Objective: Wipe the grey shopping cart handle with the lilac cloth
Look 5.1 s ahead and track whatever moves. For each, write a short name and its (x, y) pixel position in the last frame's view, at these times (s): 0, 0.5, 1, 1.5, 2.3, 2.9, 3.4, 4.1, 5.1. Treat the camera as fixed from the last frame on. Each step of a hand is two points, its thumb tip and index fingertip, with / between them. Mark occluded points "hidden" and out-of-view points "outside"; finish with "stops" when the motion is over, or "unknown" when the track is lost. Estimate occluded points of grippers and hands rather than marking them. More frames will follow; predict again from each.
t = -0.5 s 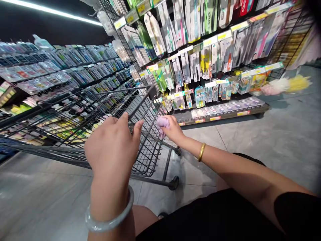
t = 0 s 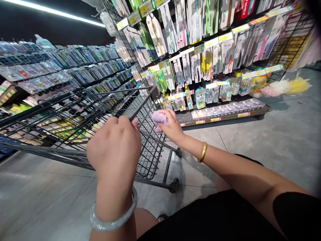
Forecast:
grey wire shopping cart: (105, 120) (102, 126) (97, 132) (104, 125) (102, 124) (96, 125) (97, 128) (90, 136) (65, 153)
lilac cloth: (159, 119) (161, 108) (161, 105) (164, 116) (152, 147) (147, 159) (146, 156) (149, 134) (144, 133)
left hand: (135, 122)/(127, 131) (133, 131)/(127, 142) (134, 135)/(127, 143) (126, 128)/(120, 137) (138, 119)/(126, 128) (130, 121)/(120, 129) (136, 117)/(123, 108) (107, 122)/(105, 131) (107, 126)/(110, 129)
right hand: (159, 125)/(156, 114) (163, 114)/(160, 103) (162, 113)/(159, 101) (165, 119)/(164, 110) (156, 154)/(151, 146) (155, 165)/(147, 165) (154, 161)/(145, 160) (154, 142)/(146, 137) (145, 131)/(141, 125)

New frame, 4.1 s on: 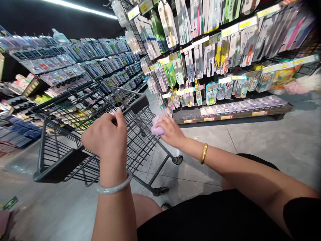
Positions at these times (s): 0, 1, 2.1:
grey wire shopping cart: (103, 124) (82, 138) (53, 159)
lilac cloth: (157, 127) (152, 125) (125, 142)
left hand: (118, 112)/(116, 120) (119, 116)/(120, 119) (108, 120)/(110, 145)
right hand: (161, 135)/(154, 130) (153, 124)/(150, 117) (134, 147)/(123, 140)

